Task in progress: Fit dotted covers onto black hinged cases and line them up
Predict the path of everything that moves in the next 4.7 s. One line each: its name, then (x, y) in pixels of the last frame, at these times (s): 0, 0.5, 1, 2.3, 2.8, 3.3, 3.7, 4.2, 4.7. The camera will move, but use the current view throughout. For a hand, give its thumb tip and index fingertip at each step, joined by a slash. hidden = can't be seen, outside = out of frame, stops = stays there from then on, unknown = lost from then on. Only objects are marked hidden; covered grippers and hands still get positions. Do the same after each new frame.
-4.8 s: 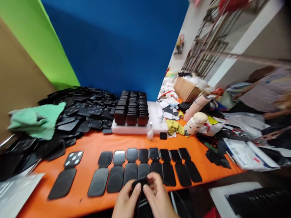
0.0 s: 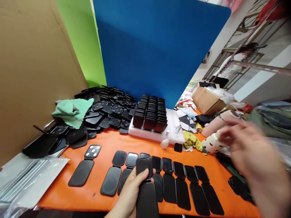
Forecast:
black hinged case: (146, 189) (156, 182) (155, 180) (153, 182) (150, 185) (148, 187) (149, 188) (155, 188) (158, 198)
black and green utility knife: hidden hidden hidden hidden hidden hidden (225, 160) (208, 176) (182, 188)
left hand: (150, 170)/(150, 169) (159, 174)/(157, 162) (159, 175)/(155, 164) (155, 178)/(157, 166) (154, 174)/(153, 165) (153, 174)/(150, 167) (154, 175)/(149, 167) (159, 175)/(155, 168) (164, 186)/(162, 177)

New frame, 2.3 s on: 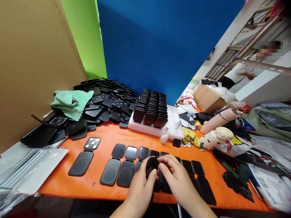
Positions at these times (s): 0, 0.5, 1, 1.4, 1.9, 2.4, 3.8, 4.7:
black hinged case: (152, 174) (149, 176) (147, 178) (148, 179) (153, 180) (156, 188) (147, 185) (148, 193)
black and green utility knife: hidden hidden hidden (222, 156) (208, 168) (184, 178) (183, 175) (182, 175)
left hand: (155, 170)/(156, 159) (153, 166)/(152, 158) (152, 167)/(149, 160) (153, 167)/(148, 160) (158, 167)/(154, 161) (163, 177)/(160, 169) (154, 167)/(151, 161) (156, 178)/(153, 165)
right hand: (162, 164)/(157, 162) (159, 166)/(155, 160) (216, 161)/(214, 163) (227, 164)/(225, 158) (208, 171)/(203, 163) (182, 185)/(174, 172) (188, 183)/(180, 170) (188, 182)/(178, 171)

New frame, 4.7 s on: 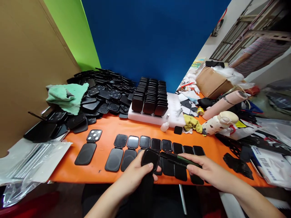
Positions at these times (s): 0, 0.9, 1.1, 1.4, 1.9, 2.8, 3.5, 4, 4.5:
black hinged case: (148, 177) (150, 181) (150, 181) (151, 182) (150, 180) (156, 174) (158, 169) (152, 193) (152, 195)
black and green utility knife: (180, 160) (178, 164) (179, 164) (177, 164) (197, 151) (217, 147) (218, 154) stops
left hand: (155, 163)/(153, 152) (158, 166)/(157, 163) (159, 165)/(157, 163) (161, 166)/(159, 164) (159, 165)/(157, 162) (155, 153)/(159, 152) (157, 156)/(156, 163) (151, 183)/(146, 187) (151, 183)/(147, 191)
right hand: (187, 166)/(177, 156) (185, 167)/(176, 160) (185, 168)/(176, 159) (184, 169)/(175, 160) (201, 157)/(196, 146) (203, 150)/(202, 145) (161, 154)/(158, 160) (154, 178)/(152, 186) (155, 183)/(148, 181)

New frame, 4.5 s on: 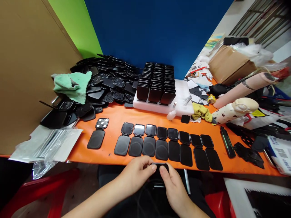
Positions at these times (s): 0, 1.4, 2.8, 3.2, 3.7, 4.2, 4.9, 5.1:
black hinged case: (158, 177) (157, 172) (112, 137) stops
black hinged case with white dots: (98, 134) (98, 134) (90, 132) (143, 148) (149, 150) stops
left hand: (157, 167)/(153, 172) (158, 168)/(158, 161) (96, 128)/(95, 125) (147, 142)/(147, 139) (154, 146)/(153, 142) stops
right hand: (161, 166)/(153, 164) (159, 156)/(159, 163) (189, 122)/(188, 123) (189, 121)/(192, 127) (186, 121)/(187, 116) (184, 122)/(184, 116) (184, 118)/(185, 121) (188, 117)/(187, 119)

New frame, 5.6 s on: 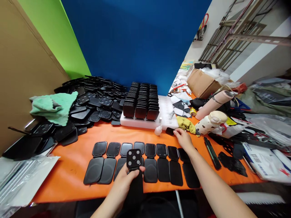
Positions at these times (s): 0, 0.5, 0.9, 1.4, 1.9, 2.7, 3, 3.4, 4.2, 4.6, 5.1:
black hinged case with white dots: (135, 177) (136, 175) (134, 173) (134, 174) (135, 176) (137, 174) (140, 168) (147, 169) (146, 177) (146, 176) (151, 174)
small black square cover: (170, 131) (172, 131) (173, 132) (172, 132) (172, 132) (174, 132) (176, 133) (161, 157) (150, 157) stops
left hand: (140, 170)/(141, 166) (139, 170)/(142, 168) (139, 171)/(141, 169) (139, 171)/(142, 168) (140, 171)/(144, 169) (142, 170)/(145, 168) (145, 166)/(146, 164) (154, 166)/(150, 160) (154, 175)/(153, 156) (155, 175)/(153, 156) (156, 174)/(153, 154)
right hand: (174, 131)/(174, 134) (169, 131)/(177, 127) (170, 131)/(179, 123) (171, 132)/(176, 130) (169, 132)/(176, 130) (174, 133)/(178, 132) (181, 133)/(183, 136) (165, 153)/(166, 155) (155, 155)/(157, 160) (153, 152)/(156, 159) (155, 152)/(158, 158)

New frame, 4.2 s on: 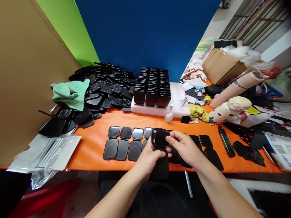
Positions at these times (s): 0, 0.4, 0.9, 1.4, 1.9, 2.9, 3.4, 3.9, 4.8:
black hinged case with white dots: (160, 154) (160, 153) (164, 152) (163, 153) (161, 157) (96, 144) stops
small black square cover: (162, 139) (160, 137) (162, 137) (159, 136) (160, 146) (99, 134) stops
black hinged case: (161, 145) (161, 145) (161, 145) (161, 145) (161, 145) (161, 145) (161, 145) (161, 145) (149, 141)
black hinged case: (172, 146) (172, 146) (172, 146) (172, 146) (172, 146) (172, 146) (172, 146) (172, 146) (194, 137)
left hand: (166, 155)/(164, 139) (166, 155)/(164, 139) (167, 154)/(164, 137) (164, 143)/(162, 136) (162, 151)/(161, 144) (107, 152)/(112, 146) unknown
right hand: (166, 137)/(168, 142) (165, 135)/(167, 141) (166, 135)/(169, 141) (165, 136)/(165, 141) (164, 141)/(167, 151) (155, 159)/(154, 168) (157, 162)/(158, 172) (169, 160)/(168, 147) (198, 141)/(195, 137)

